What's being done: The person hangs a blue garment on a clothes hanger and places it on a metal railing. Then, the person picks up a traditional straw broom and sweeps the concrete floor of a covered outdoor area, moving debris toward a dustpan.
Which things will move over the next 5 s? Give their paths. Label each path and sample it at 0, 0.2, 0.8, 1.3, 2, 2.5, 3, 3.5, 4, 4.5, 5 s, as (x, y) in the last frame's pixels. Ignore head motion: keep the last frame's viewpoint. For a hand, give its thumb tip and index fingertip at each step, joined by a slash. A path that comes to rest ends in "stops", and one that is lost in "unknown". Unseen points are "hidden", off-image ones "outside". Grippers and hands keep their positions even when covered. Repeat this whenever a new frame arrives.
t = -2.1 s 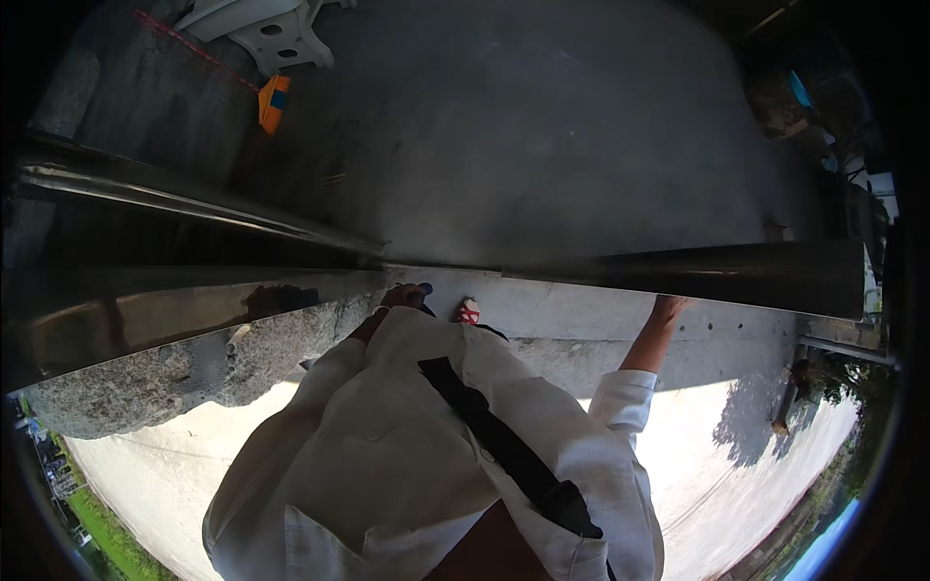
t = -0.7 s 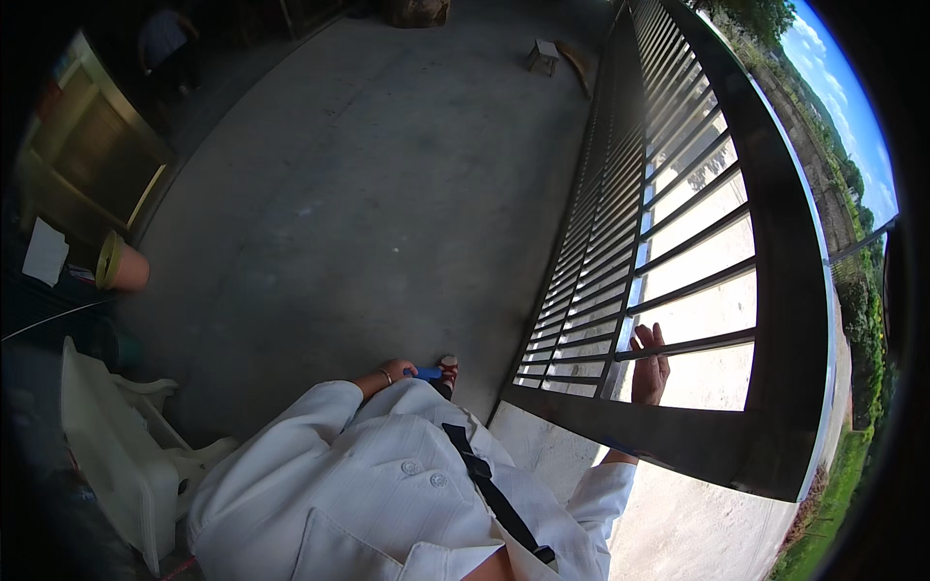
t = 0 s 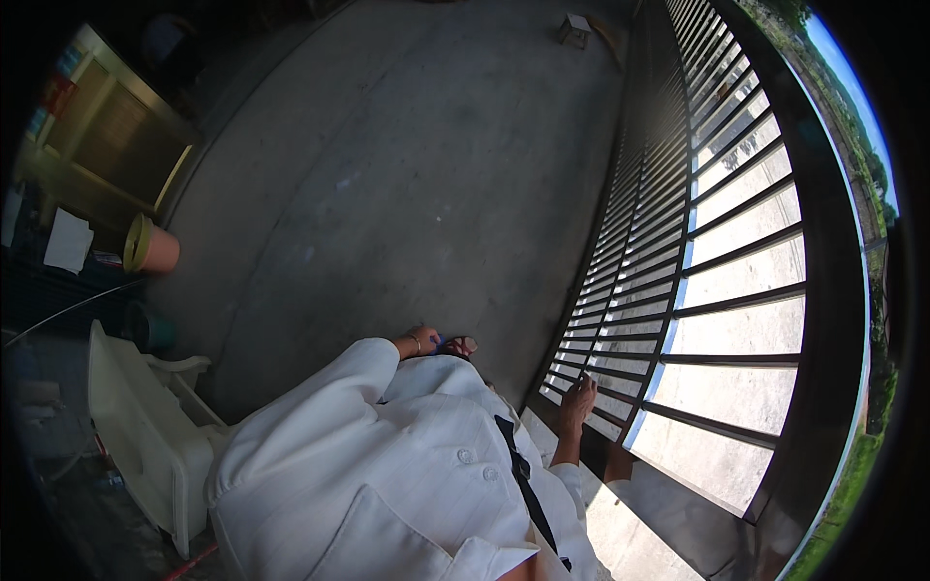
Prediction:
barred metal sliding gate: (661, 247) (668, 228) (664, 223) (668, 219) (681, 195) (671, 143) outside stops
blue cloth: (437, 341) (441, 320) (420, 336) (420, 346) (410, 322) (383, 314) (339, 323) (307, 173) (262, 146) (186, 163) (156, 174)
left hand: (434, 345)/(438, 342) (434, 328)/(438, 325) (416, 335)/(419, 330) (410, 345)/(414, 342) (407, 325)/(408, 321) (375, 318)/(377, 313) (341, 321)/(333, 311) (307, 181)/(298, 177) (265, 143)/(260, 139) (189, 162)/(182, 165) (151, 175)/(154, 177)
right hand: (578, 386)/(583, 375) (599, 372)/(607, 367) (598, 373)/(607, 373) (598, 364)/(603, 366) (591, 376)/(595, 374) (594, 377)/(600, 375) (525, 277)/(529, 273) (440, 171)/(441, 171) (267, 136)/(246, 142) (189, 155)/(185, 158) (143, 161)/(143, 164)

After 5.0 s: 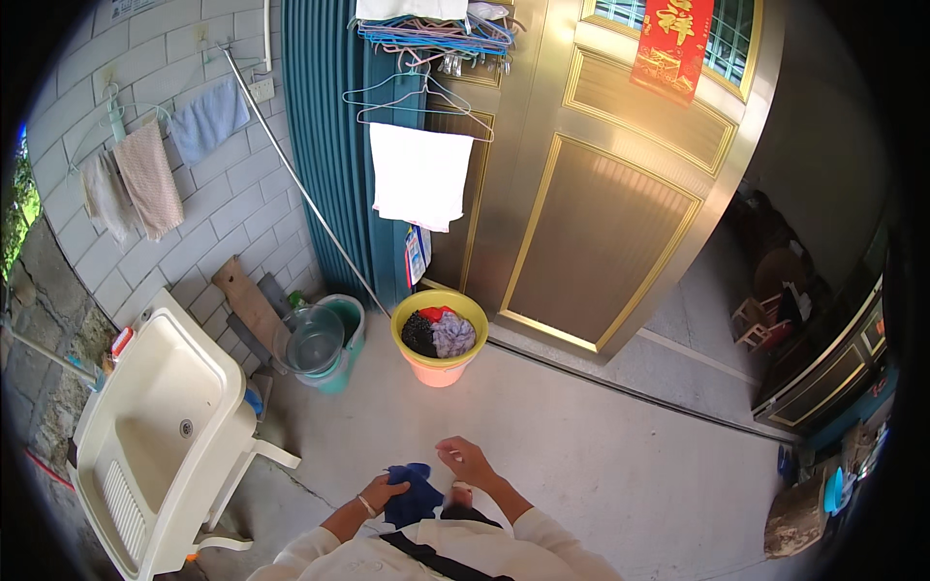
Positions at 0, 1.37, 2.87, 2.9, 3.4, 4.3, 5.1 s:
blue cloth: (413, 494) (384, 352) (456, 562) (465, 570) outside hidden hidden
small metal clothespin: hidden hidden (418, 559) (425, 572) outside hidden hidden
left hand: (410, 484)/(414, 478) (392, 345)/(380, 343) (470, 543)/(455, 549) (476, 555)/(461, 560) outside unknown
right hand: (443, 450)/(440, 445) (498, 70)/(488, 76) (419, 550)/(422, 557) (425, 567)/(430, 574) outside unknown

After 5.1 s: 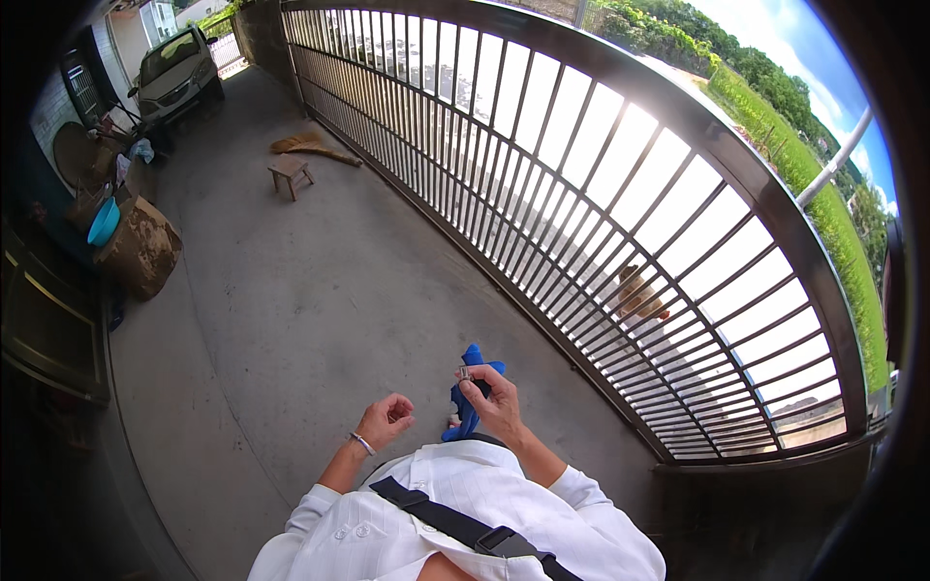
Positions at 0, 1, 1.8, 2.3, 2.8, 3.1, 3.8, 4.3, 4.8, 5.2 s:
blue cloth: (469, 395) (446, 131) (531, 52) (530, 44) (541, 43) (534, 42) (537, 57) (534, 57) (532, 58) (526, 58)
small metal clothespin: (464, 375) (462, 103) (533, 47) (564, 26) (600, 14) (586, 12) (537, 88) (530, 99) (523, 102) (519, 101)
left hand: (412, 420)/(408, 410) (419, 179)/(423, 178) (508, 0)/outside (516, 5)/(514, 4) outside outside (514, 83)/(524, 87) (524, 77)/(535, 74) (525, 78)/(530, 76) (511, 87)/(508, 85)
right hand: (463, 384)/(464, 377) (457, 109)/(465, 102) outside (557, 27)/(564, 22) (586, 12)/(596, 11) (574, 6)/(580, 7) (530, 90)/(538, 87) (525, 103)/(533, 101) (518, 106)/(526, 103) (513, 103)/(520, 103)

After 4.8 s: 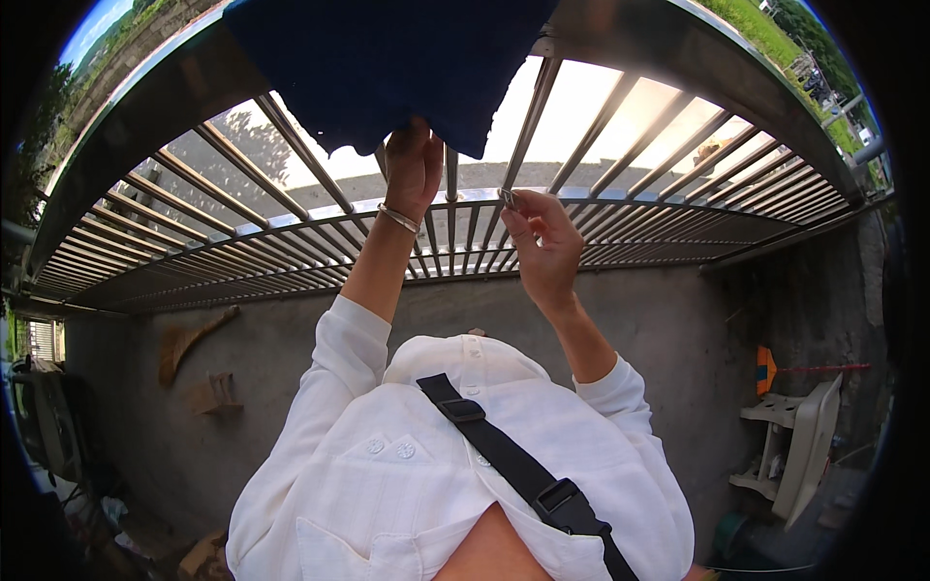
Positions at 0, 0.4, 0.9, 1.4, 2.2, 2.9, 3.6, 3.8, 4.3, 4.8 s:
blue cloth: (400, 65) (401, 80) (419, 75) (422, 77) (421, 74) (421, 72) (396, 41) (396, 41) (396, 41) hidden
small metal clothespin: (507, 199) (484, 193) (494, 135) (444, 166) (431, 163) (429, 148) (433, 126) (433, 126) (433, 126) hidden
left hand: (420, 117)/(419, 103) (412, 156)/(404, 159) (405, 150)/(395, 143) (409, 146)/(402, 148) (413, 155)/(405, 154) (413, 156)/(411, 159) (402, 208)/(403, 214) (366, 281)/(370, 287) (344, 376)/(349, 377) (293, 408)/(299, 407)
right hand: (506, 214)/(514, 196) (482, 208)/(485, 193) (486, 153)/(489, 141) (449, 188)/(445, 185) (440, 182)/(430, 183) (436, 162)/(428, 169) (459, 236)/(450, 246) (465, 291)/(465, 298) (351, 337)/(356, 342) (285, 384)/(290, 384)

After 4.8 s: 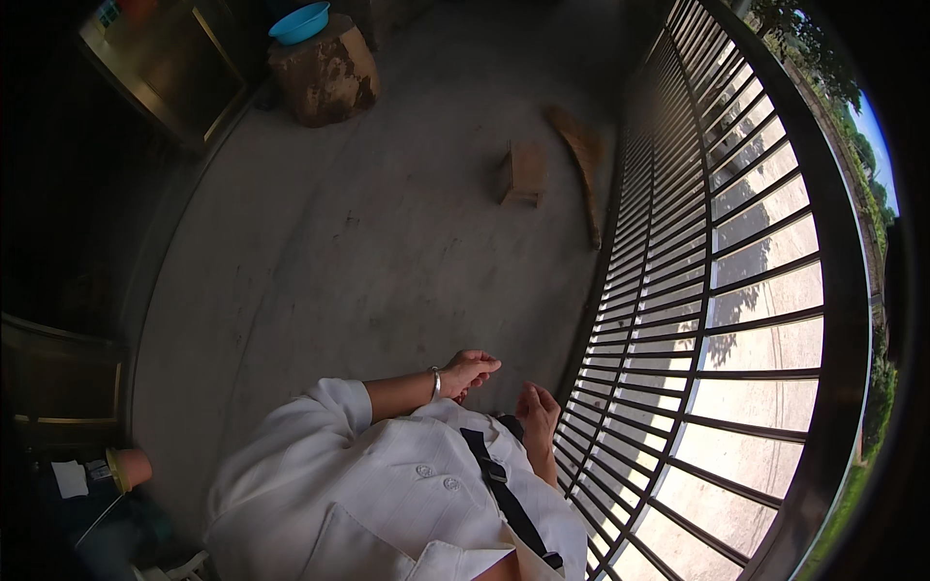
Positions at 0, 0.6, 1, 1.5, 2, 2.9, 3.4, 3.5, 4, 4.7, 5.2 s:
straw broom: (583, 157) (583, 157) (583, 157) (583, 157) (583, 157) (585, 161) (588, 138) (587, 133) (521, 107) (355, 117) (286, 100)
small wooden stool: (523, 171) (523, 171) (523, 171) (523, 171) (523, 171) (523, 171) (536, 170) (540, 164) (460, 166) (417, 233) (371, 199)
left hand: (497, 365)/(494, 366) (546, 240)/(543, 244) (571, 218)/(567, 218) (578, 181)/(574, 181) (561, 193)/(548, 188) (559, 187)/(548, 182) (536, 169)/(525, 178) (542, 163)/(530, 170) (467, 167)/(452, 176) (427, 228)/(418, 252) (396, 187)/(395, 207)
right hand: (529, 388)/(525, 385) (590, 222)/(583, 226) (584, 173)/(578, 176) (598, 158)/(594, 160) (594, 187)/(594, 190) (587, 203)/(593, 206) (599, 186)/(605, 189) (601, 183)/(606, 187) (587, 139)/(589, 142) (438, 81)/(437, 86) (331, 63)/(326, 70)

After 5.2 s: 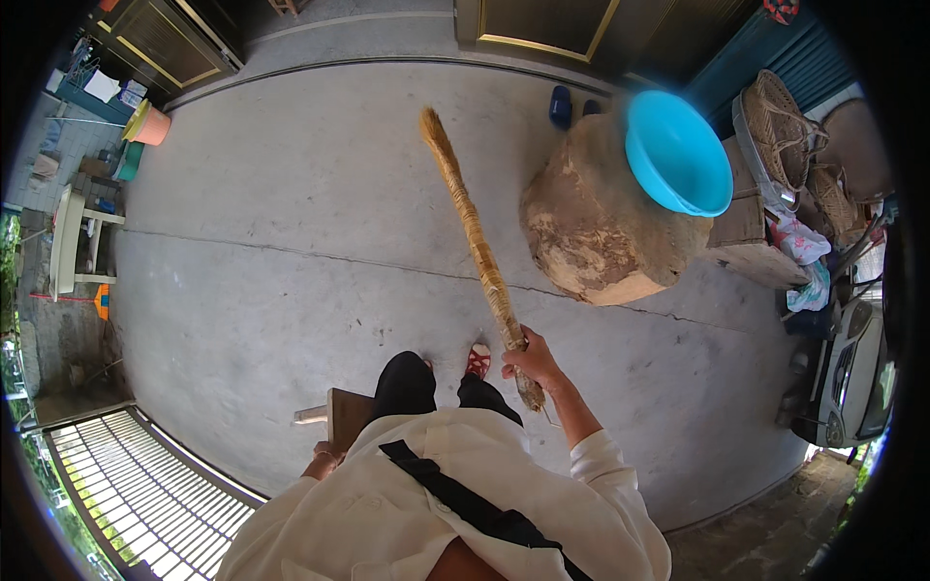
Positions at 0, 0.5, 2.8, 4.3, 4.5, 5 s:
straw broom: (472, 232) (538, 140) (568, 98) (434, 94) (399, 118) (388, 122)
small wooden stool: (346, 418) (331, 336) (517, 90) stops
left hand: (352, 454)/(336, 452) (326, 371)/(315, 371) (499, 117)/(492, 113) (326, 93)/(338, 92) (321, 90)/(334, 89) (331, 84)/(345, 84)
right hand: (506, 354)/(509, 328) (523, 181)/(543, 160) (532, 129)/(555, 139) (381, 119)/(378, 124) (337, 152)/(338, 156) (319, 136)/(338, 148)

